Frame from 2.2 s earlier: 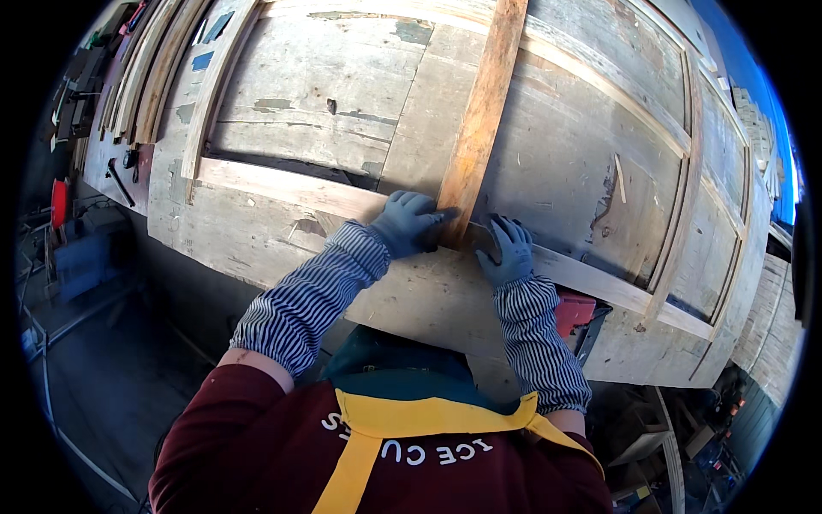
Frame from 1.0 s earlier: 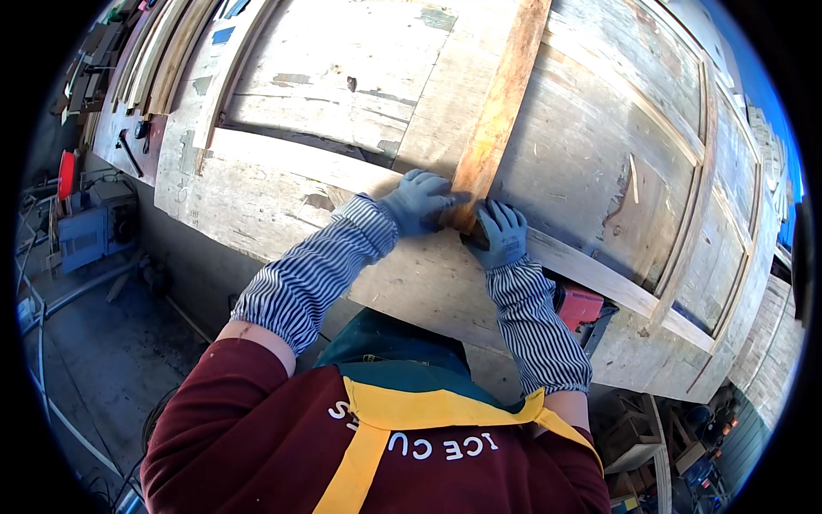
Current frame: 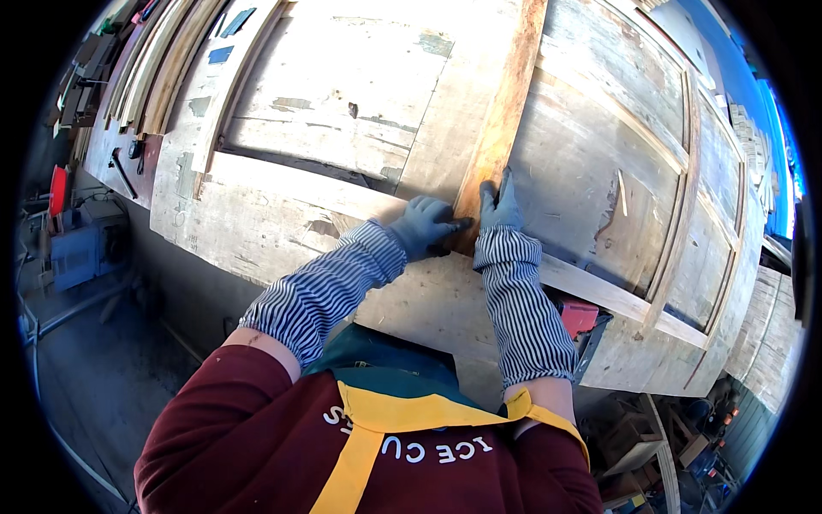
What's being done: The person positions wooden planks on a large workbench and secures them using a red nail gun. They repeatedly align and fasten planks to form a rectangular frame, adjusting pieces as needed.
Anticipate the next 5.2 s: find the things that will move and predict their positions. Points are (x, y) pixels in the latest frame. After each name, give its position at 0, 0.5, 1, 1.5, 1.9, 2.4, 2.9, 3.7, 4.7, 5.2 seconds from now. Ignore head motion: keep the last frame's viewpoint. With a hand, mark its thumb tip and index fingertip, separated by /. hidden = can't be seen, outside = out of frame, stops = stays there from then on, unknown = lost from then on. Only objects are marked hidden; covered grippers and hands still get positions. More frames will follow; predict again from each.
orange-brown wooden plank: (521, 64) (520, 59) (524, 64) (521, 60) (525, 57) (529, 59) (524, 58) (522, 77) stops
right hand: (485, 186)/(509, 171) (479, 188)/(505, 174) (475, 190)/(500, 174) (475, 187)/(498, 171) (477, 189)/(499, 174) (476, 192)/(499, 174) (474, 190)/(497, 174) (469, 259)/(476, 229) (472, 258)/(477, 229) (484, 272)/(507, 242)

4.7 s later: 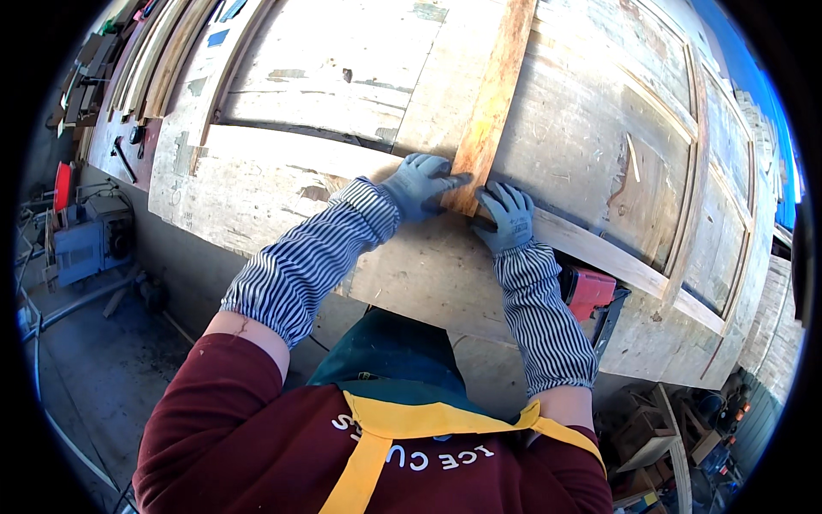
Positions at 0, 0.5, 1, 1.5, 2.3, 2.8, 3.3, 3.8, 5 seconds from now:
right hand: (476, 225)/(480, 191) (489, 238)/(513, 203) (469, 217)/(489, 180) (469, 219)/(488, 182) (471, 222)/(489, 182) (470, 223)/(489, 185) (472, 222)/(492, 180) (477, 210)/(492, 176) (472, 225)/(481, 188)

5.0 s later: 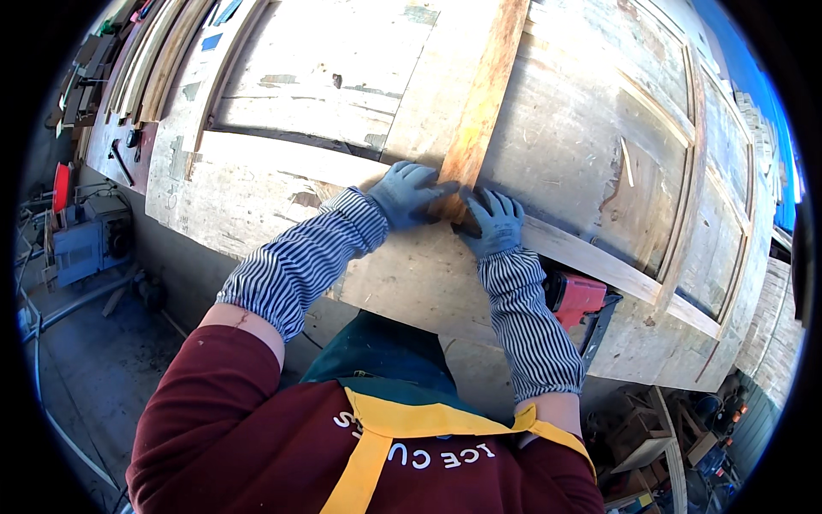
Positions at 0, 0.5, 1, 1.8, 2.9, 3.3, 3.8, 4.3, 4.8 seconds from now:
orange-brown wooden plank: (503, 41) (510, 26) (505, 31) (510, 29) (506, 26) (506, 13) stops
red nail gun: (582, 298) (578, 298) (572, 322) (521, 274) (504, 274) (468, 278) (324, 252) (286, 219) (285, 214)
left hand: (433, 217)/(456, 186) (432, 219)/(456, 183) (438, 223)/(457, 189) (439, 222)/(456, 196) (438, 224)/(459, 193) (330, 306)/(319, 268) (286, 379)/(276, 368) (194, 278)/(194, 266) (171, 236)/(174, 225)
right hand: (459, 231)/(468, 194) (546, 321)/(591, 316) (551, 346)/(577, 328) (505, 320)/(524, 294) (492, 313)/(506, 289) (459, 324)/(464, 297) (341, 273)/(348, 239) (293, 241)/(312, 214) (279, 257)/(309, 236)

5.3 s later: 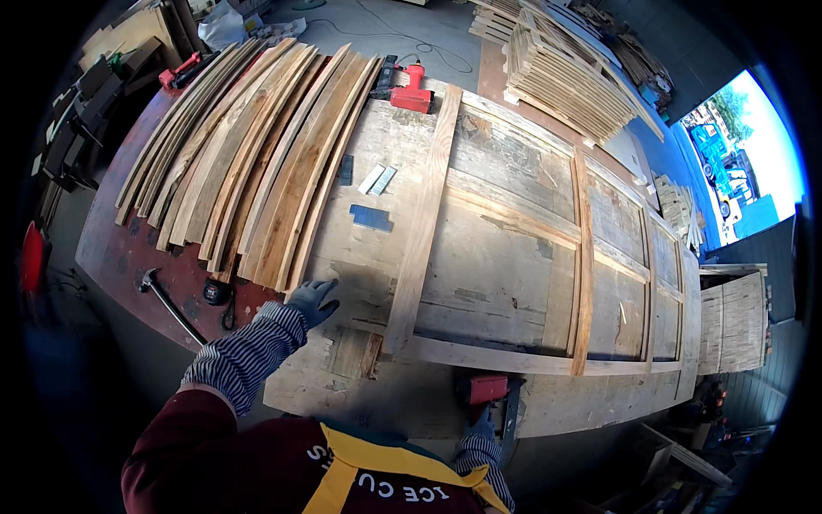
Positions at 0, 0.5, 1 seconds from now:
left hand: (336, 307)/(334, 283) (403, 275)/(405, 255) (404, 276)/(408, 255)
right hand: (468, 417)/(495, 403) (460, 243)/(475, 212) (453, 214)/(461, 180)

